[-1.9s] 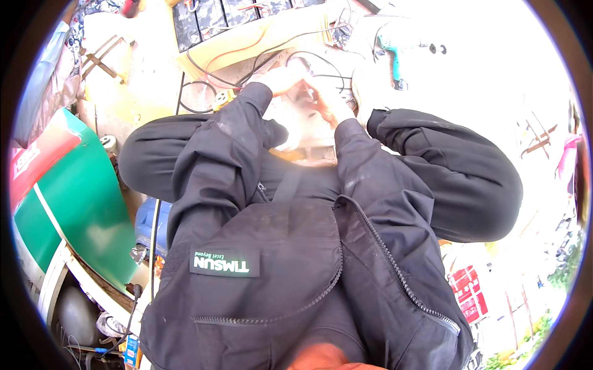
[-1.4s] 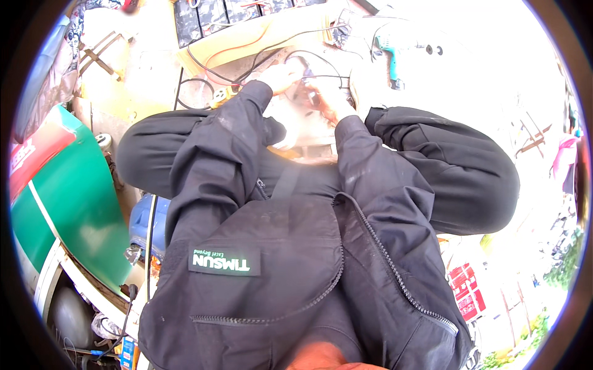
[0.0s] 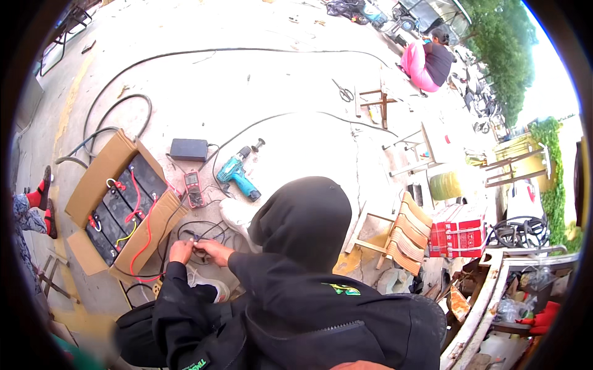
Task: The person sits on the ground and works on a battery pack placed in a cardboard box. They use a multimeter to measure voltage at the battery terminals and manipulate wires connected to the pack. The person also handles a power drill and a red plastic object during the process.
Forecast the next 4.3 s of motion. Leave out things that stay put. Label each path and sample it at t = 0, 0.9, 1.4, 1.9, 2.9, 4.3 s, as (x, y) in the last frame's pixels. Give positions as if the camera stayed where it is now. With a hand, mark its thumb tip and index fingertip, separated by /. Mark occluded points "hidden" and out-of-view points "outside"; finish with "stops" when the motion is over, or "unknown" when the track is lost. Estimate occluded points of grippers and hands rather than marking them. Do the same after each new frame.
roll of black electrical tape: (199, 252) (211, 244) (213, 247) (210, 238) (217, 100) (262, 135)
thin black charger cable: (194, 242) (209, 231) (209, 231) (209, 224) (199, 240) (214, 240)
left hand: (189, 241)/(189, 248) (199, 245)/(197, 245) (204, 237)/(202, 239) (202, 227)/(201, 228) (196, 255)/(188, 251) (169, 287)/(162, 285)
right hand: (192, 245)/(190, 248) (200, 245)/(200, 247) (203, 236)/(202, 241) (203, 233)/(204, 238) (182, 85)/(180, 110) (234, 146)/(244, 144)

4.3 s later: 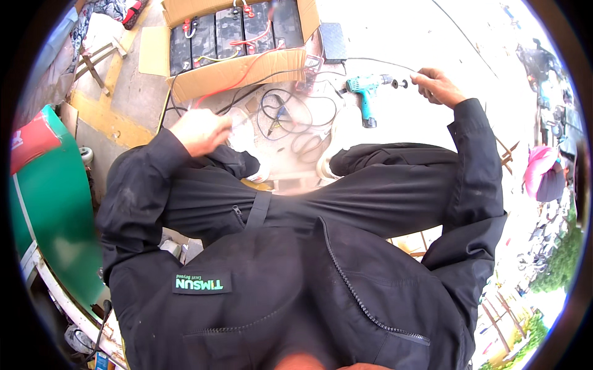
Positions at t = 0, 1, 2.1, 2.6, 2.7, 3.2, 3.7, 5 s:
red multimeter: (309, 74) (309, 74) (286, 11) hidden hidden hidden hidden (250, 38)
roll of black electrical tape: (426, 89) (413, 107) stops
black test probe with blue tape: hidden hidden hidden hidden (288, 91) (334, 7) (435, 57) (380, 5)
left hand: (225, 134)/(218, 127) (285, 110)/(278, 110) (279, 62)/(234, 19) unknown
right hand: (410, 74)/(413, 80) (315, 133)/(318, 127) (424, 74)/(408, 57) (222, 76)/(209, 69) (269, 61)/(262, 58) outside (490, 1)/outside unknown

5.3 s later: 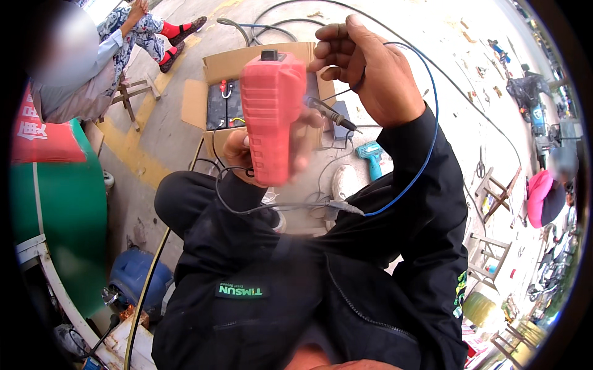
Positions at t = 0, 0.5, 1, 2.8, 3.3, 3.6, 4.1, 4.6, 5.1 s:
red multimeter: (272, 116) (250, 128) (266, 129) hidden hidden hidden (240, 52) (300, 185) (300, 172)
red-tipped test probe with blue lead: hidden hidden hidden hidden hidden hidden (431, 127) (442, 108) (396, 145)
black test probe with blue tape: (332, 115) (309, 135) (331, 59) hidden hidden hidden (443, 118) (450, 142) (399, 131)
left hand: (241, 139)/(304, 97) (221, 126)/(276, 128) (231, 149)/(290, 117) unknown
right hand: (361, 18)/(323, 37) (293, 93)/(289, 111) (340, 43)/(325, 42) (352, 174)/(327, 141) (280, 190)/(259, 165) (302, 190)/(304, 188) (445, 141)/(446, 137) (514, 160)/(501, 132) (453, 130)/(426, 116)

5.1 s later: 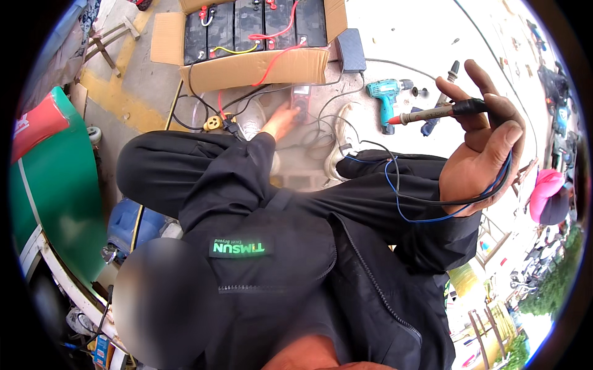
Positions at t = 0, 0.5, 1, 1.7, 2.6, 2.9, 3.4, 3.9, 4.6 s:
red multimeter: (300, 104) hidden hidden hidden (293, 108) (293, 108) (293, 108) (299, 98) (295, 120)
red-tipped test probe with blue lead: (434, 114) (359, 116) (276, 160) (241, 130) hidden hidden (156, 140) (171, 140) (174, 145)
black test probe with blue tape: (443, 95) (368, 132) (307, 105) (288, 110) (312, 213) (312, 213) (357, 146) hidden hidden
left hand: (298, 108)/(298, 102) (302, 104)/(296, 85) (271, 130)/(282, 111) (278, 128)/(298, 118) (298, 179)/(300, 162) (300, 189)/(308, 170) (128, 151)/(160, 134) (144, 144)/(177, 132) (156, 147)/(192, 136)
right hand: (523, 132)/(487, 87) (368, 83)/(366, 73) (248, 197)/(239, 179) (313, 157)/(300, 127) (303, 196)/(285, 172) (313, 197)/(312, 187) (359, 142)/(357, 138) (286, 111)/(311, 109) (293, 141)/(316, 128)

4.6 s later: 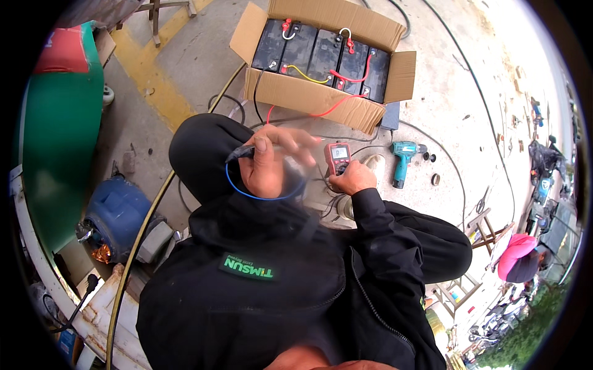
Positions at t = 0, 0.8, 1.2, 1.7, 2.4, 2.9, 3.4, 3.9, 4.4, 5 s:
red multimeter: (338, 158) (310, 55) (309, 62) stops
red-tipped test probe with blue lead: (271, 146) (259, 129) (293, 111) (350, 95) (351, 96) (355, 104) stops
black test probe with blue tape: hidden hidden (391, 160) (433, 79) (408, 81) (395, 66) (392, 61) stops
left hand: (248, 140)/(291, 146) (263, 124)/(273, 111) (306, 107)/(309, 95) (358, 93)/(358, 87) (357, 97)/(358, 92) (363, 102)/(365, 92) stops
right hand: (331, 176)/(349, 169) (294, 69)/(317, 68) (382, 149)/(397, 133) (433, 75)/(431, 70) (407, 77)/(405, 75) (394, 62)/(390, 62) (390, 56)/(386, 59) stops

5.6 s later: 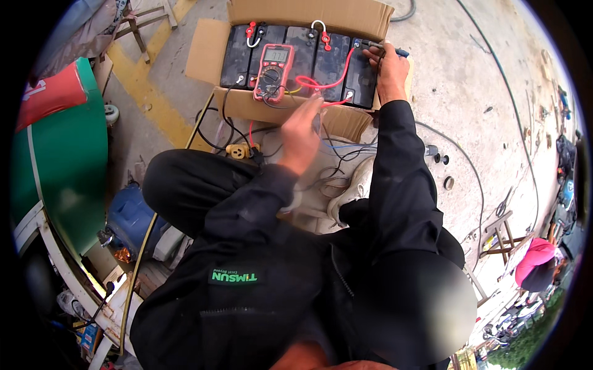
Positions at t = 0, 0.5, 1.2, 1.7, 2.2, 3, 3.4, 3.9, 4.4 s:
black test probe with blue tape: (385, 48) (383, 49) (383, 49) (368, 39) (354, 37) (349, 27) (346, 21) (339, 21) (340, 18)
right hand: (386, 42)/(378, 45) (387, 43)/(377, 45) (384, 44)/(377, 46) (363, 33)/(358, 37) (348, 31)/(347, 36) (339, 27)/(347, 35) (335, 24)/(348, 29) (330, 24)/(343, 27) (331, 23)/(344, 27)

